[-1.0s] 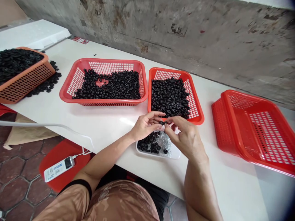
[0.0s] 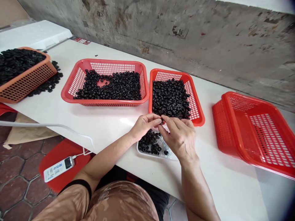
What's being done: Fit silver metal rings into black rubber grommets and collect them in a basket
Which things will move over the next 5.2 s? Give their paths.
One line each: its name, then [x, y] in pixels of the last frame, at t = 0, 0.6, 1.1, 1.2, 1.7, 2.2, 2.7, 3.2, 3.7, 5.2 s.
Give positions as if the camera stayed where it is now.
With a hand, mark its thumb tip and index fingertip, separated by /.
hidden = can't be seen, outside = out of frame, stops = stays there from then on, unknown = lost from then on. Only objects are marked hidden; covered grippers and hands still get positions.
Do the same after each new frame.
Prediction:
black rubber grommet: [162, 121] [161, 122] [164, 124] [164, 124] [161, 124] [163, 125] [162, 125] [162, 125] [161, 119] [201, 125]
left hand: [164, 120]/[163, 120] [164, 121]/[162, 124] [165, 124]/[165, 125] [166, 125]/[165, 125] [162, 119]/[163, 128] [164, 127]/[165, 126] [162, 124]/[164, 124] [164, 125]/[163, 126] [164, 121]/[160, 121] [154, 111]/[158, 114]
right hand: [160, 122]/[160, 116] [156, 123]/[157, 117] [162, 124]/[161, 121] [162, 124]/[160, 121] [157, 124]/[159, 120] [157, 125]/[158, 121] [156, 128]/[155, 118] [164, 125]/[157, 121] [158, 121]/[158, 114] [187, 123]/[188, 110]

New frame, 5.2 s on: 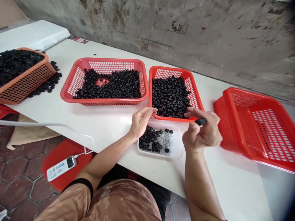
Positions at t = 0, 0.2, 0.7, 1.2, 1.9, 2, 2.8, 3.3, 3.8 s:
left hand: [154, 108]/[158, 111] [152, 108]/[156, 110] [150, 106]/[153, 113] [141, 101]/[140, 115] [142, 99]/[141, 109] stops
right hand: [187, 119]/[188, 107] [183, 113]/[180, 107] [194, 116]/[187, 115] [212, 136]/[198, 135] [215, 134]/[200, 132] unknown

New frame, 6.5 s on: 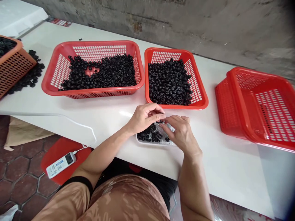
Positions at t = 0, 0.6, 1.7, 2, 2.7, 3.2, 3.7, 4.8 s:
black rubber grommet: hidden [162, 115] [163, 117] [160, 117] [168, 120] stops
left hand: [167, 116]/[163, 116] [164, 119]/[167, 115] [166, 115]/[165, 114] [161, 116]/[163, 115] [172, 123]/[168, 124] [171, 122]/[165, 123] [169, 123]/[170, 115] [171, 121]/[170, 116]
right hand: [163, 123]/[162, 123] [165, 124]/[163, 126] [162, 127]/[161, 129] [157, 131]/[158, 136] [169, 123]/[168, 118] [169, 122]/[165, 118] [174, 121]/[170, 116] [166, 123]/[166, 115]

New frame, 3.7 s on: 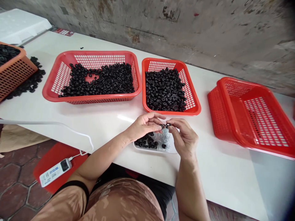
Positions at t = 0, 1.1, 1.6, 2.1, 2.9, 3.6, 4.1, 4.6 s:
black rubber grommet: [165, 125] [165, 127] [165, 127] [165, 127] [164, 125] [165, 128] [170, 129] [204, 107]
left hand: [164, 129]/[166, 121] [166, 127]/[166, 122] [165, 129]/[165, 131] [166, 129]/[165, 132] [165, 127]/[166, 129] [168, 130]/[167, 134] [169, 125]/[167, 130] [154, 110]/[156, 112]
right hand: [169, 126]/[166, 122] [162, 129]/[162, 121] [158, 129]/[160, 120] [159, 127]/[162, 121] [163, 128]/[162, 123] [159, 128]/[161, 121] [164, 130]/[166, 123] [196, 111]/[200, 96]

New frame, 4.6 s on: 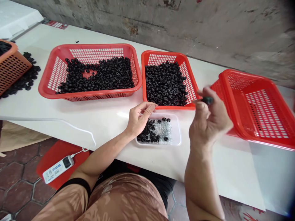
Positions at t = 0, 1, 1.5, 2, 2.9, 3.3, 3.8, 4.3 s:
black rubber grommet: hidden [164, 118] [159, 115] [159, 117] [158, 116] [159, 117] hidden hidden
left hand: [155, 105]/[157, 107] [163, 119]/[168, 117] [160, 117]/[162, 115] [160, 117]/[165, 117] [161, 117]/[161, 118] [163, 120]/[163, 118] [161, 115]/[160, 117] [163, 118]/[165, 118]
right hand: [199, 104]/[203, 89] [164, 118]/[161, 121] [163, 128]/[163, 130] [165, 122]/[160, 121] [166, 119]/[166, 113] [165, 118]/[163, 121] [164, 118]/[160, 117] [167, 117]/[164, 123]

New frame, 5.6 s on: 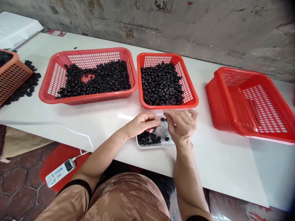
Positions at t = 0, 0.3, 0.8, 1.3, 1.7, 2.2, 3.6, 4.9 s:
left hand: [165, 124]/[159, 128] [164, 126]/[162, 122] [157, 121]/[165, 112] [161, 123]/[163, 116] [157, 116]/[157, 114] [165, 121]/[163, 119] [157, 121]/[159, 111] [158, 118]/[157, 110]
right hand: [168, 114]/[164, 113] [170, 114]/[167, 116] [162, 120]/[163, 127] [162, 116]/[164, 127] [155, 122]/[155, 124] [156, 122]/[160, 125] [161, 118]/[156, 115] [156, 119]/[156, 111]

